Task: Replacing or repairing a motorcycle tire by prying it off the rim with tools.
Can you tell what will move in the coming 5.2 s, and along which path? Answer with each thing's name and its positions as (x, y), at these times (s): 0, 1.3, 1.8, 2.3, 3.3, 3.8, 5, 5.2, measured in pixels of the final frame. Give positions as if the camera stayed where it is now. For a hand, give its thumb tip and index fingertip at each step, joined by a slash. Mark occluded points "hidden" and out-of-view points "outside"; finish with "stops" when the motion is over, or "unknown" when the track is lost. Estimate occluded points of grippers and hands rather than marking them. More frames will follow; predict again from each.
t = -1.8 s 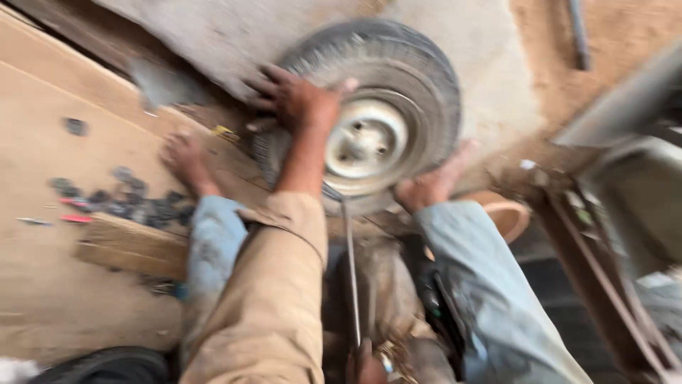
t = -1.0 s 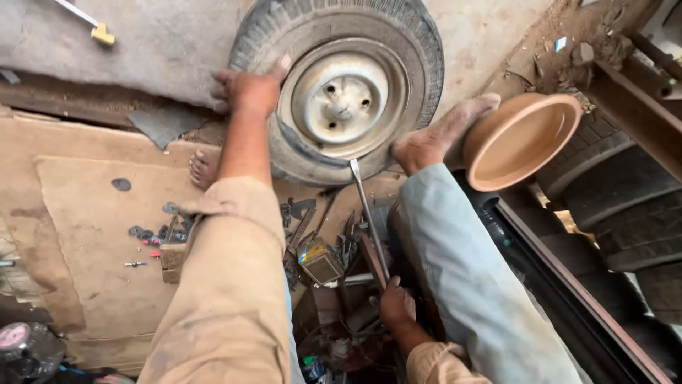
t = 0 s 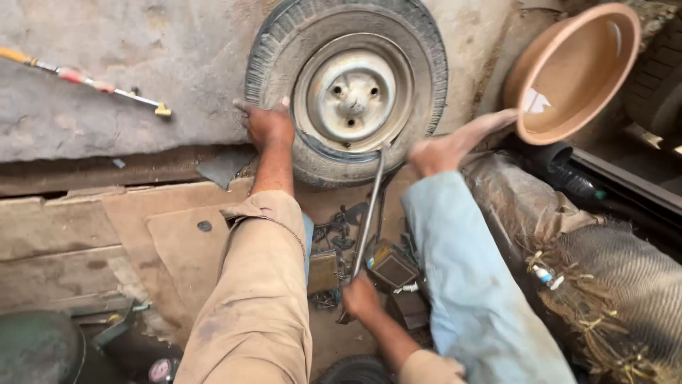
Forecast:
small wheel with tire and metal rim: (348, 91) (374, 119) (373, 32) (368, 62) (376, 39) (380, 45) (519, 142) (529, 142)
steel tire lever with flattened ends: (365, 229) (486, 280) (463, 239) (498, 156) (428, 135) (416, 108) (419, 135) (419, 135)
left hand: (287, 99)/(231, 98) (302, 73)/(235, 26) (252, 10)/(221, 18) (265, 48)/(238, 59) (227, 60)/(242, 63) (229, 76)/(250, 65) (451, 192)/(446, 175) (466, 199)/(458, 180)
right hand: (348, 279)/(355, 279) (513, 277)/(452, 270) (467, 247)/(432, 231) (468, 155)/(453, 157) (407, 150)/(408, 150) (391, 133)/(398, 126) (533, 228)/(528, 167) (539, 229)/(529, 167)

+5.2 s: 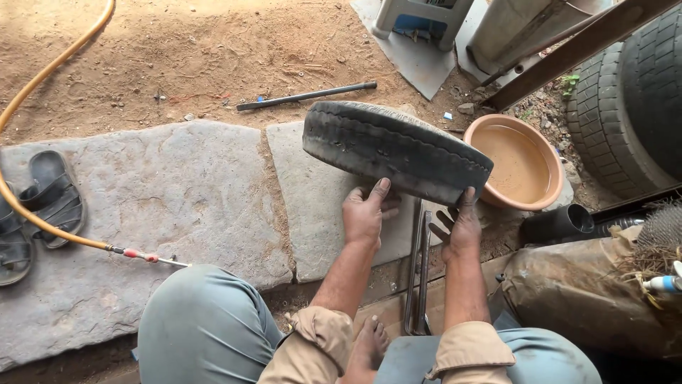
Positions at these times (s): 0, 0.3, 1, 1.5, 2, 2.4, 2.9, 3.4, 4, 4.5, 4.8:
small wheel with tire and metal rim: (396, 153) (406, 148) (407, 145) (416, 115) (397, 105) (382, 113) (379, 129) (363, 205) (340, 210) (346, 217) (346, 217)
left hand: (385, 181)/(383, 186) (399, 175)/(392, 182) (418, 167)/(351, 151) (374, 139)/(347, 121) (383, 137)/(338, 68) (363, 160)/(305, 112) (391, 215)/(357, 194) (299, 224)/(300, 223) (270, 248)/(284, 243) (329, 219)/(299, 229) (402, 220)/(427, 217)
right hand: (472, 192)/(458, 192) (480, 184)/(479, 201) (474, 164)/(477, 173) (489, 113)/(504, 111) (446, 88)/(471, 81) (417, 100)/(454, 79) (411, 87)/(415, 67) (396, 169)/(397, 151) (370, 256)/(402, 233) (402, 215)/(408, 199) (417, 257)/(416, 246)

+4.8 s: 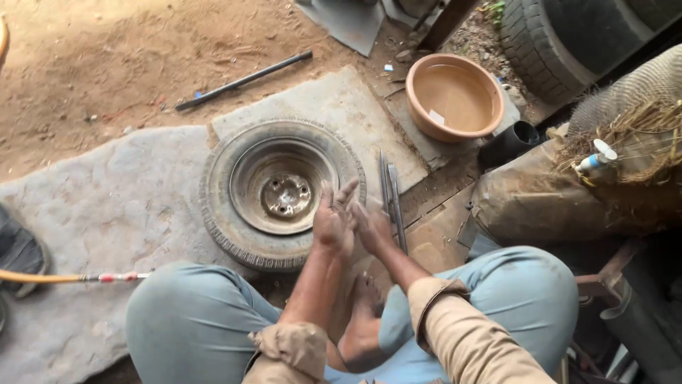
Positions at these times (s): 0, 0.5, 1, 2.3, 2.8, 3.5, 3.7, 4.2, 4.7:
steel tire lever with flattened ends: (385, 203) (381, 197) (376, 184) (407, 173) (405, 160) (398, 193) (396, 205) (419, 136) (382, 110)
left hand: (318, 181)/(346, 173) (310, 201)/(302, 205) (322, 209)/(309, 210) (318, 213)/(307, 207) (236, 197)/(198, 214) stops
right hand: (356, 213)/(355, 203) (385, 256)/(392, 247) (388, 242)/(392, 241) (449, 191)/(467, 198) (447, 178)/(480, 190) (444, 237)/(451, 237) (444, 248)/(445, 244) (472, 174)/(480, 172) (440, 141)/(442, 139)

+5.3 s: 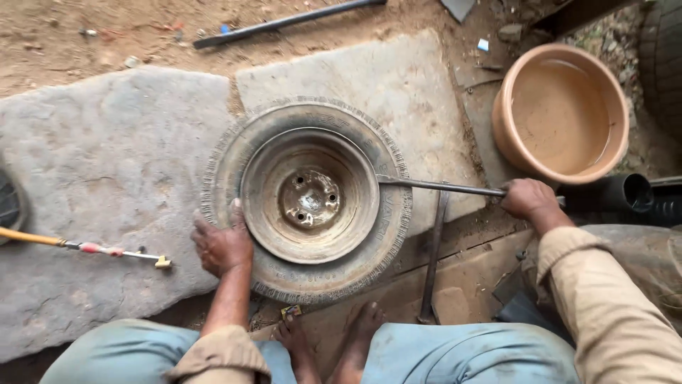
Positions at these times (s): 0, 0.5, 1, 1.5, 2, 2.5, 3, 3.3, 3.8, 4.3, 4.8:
steel tire lever with flattened ends: (458, 189) (494, 162) (450, 75) (404, 72) (407, 87) (380, 43) (305, 50) (308, 58) (324, 51) (419, 90) (420, 120)
left hand: (236, 199)/(191, 210) (234, 201)/(192, 212) (238, 145)/(202, 168) (243, 151)/(209, 174) (244, 156)/(208, 173) (244, 157)/(211, 178) (246, 153)/(212, 175) (247, 158)/(210, 173) (253, 164)/(210, 176) (251, 168)/(206, 180) (252, 166)/(207, 172)
right hand: (508, 197)/(504, 197) (530, 191)/(562, 193) (450, 47)/(491, 49) (395, 26)/(419, 37) (404, 38)/(424, 57) outside/(400, 1) outside/(304, 8) (287, 7)/(307, 17) (315, 11)/(340, 19) (423, 46)/(439, 63) (425, 73)/(438, 84)

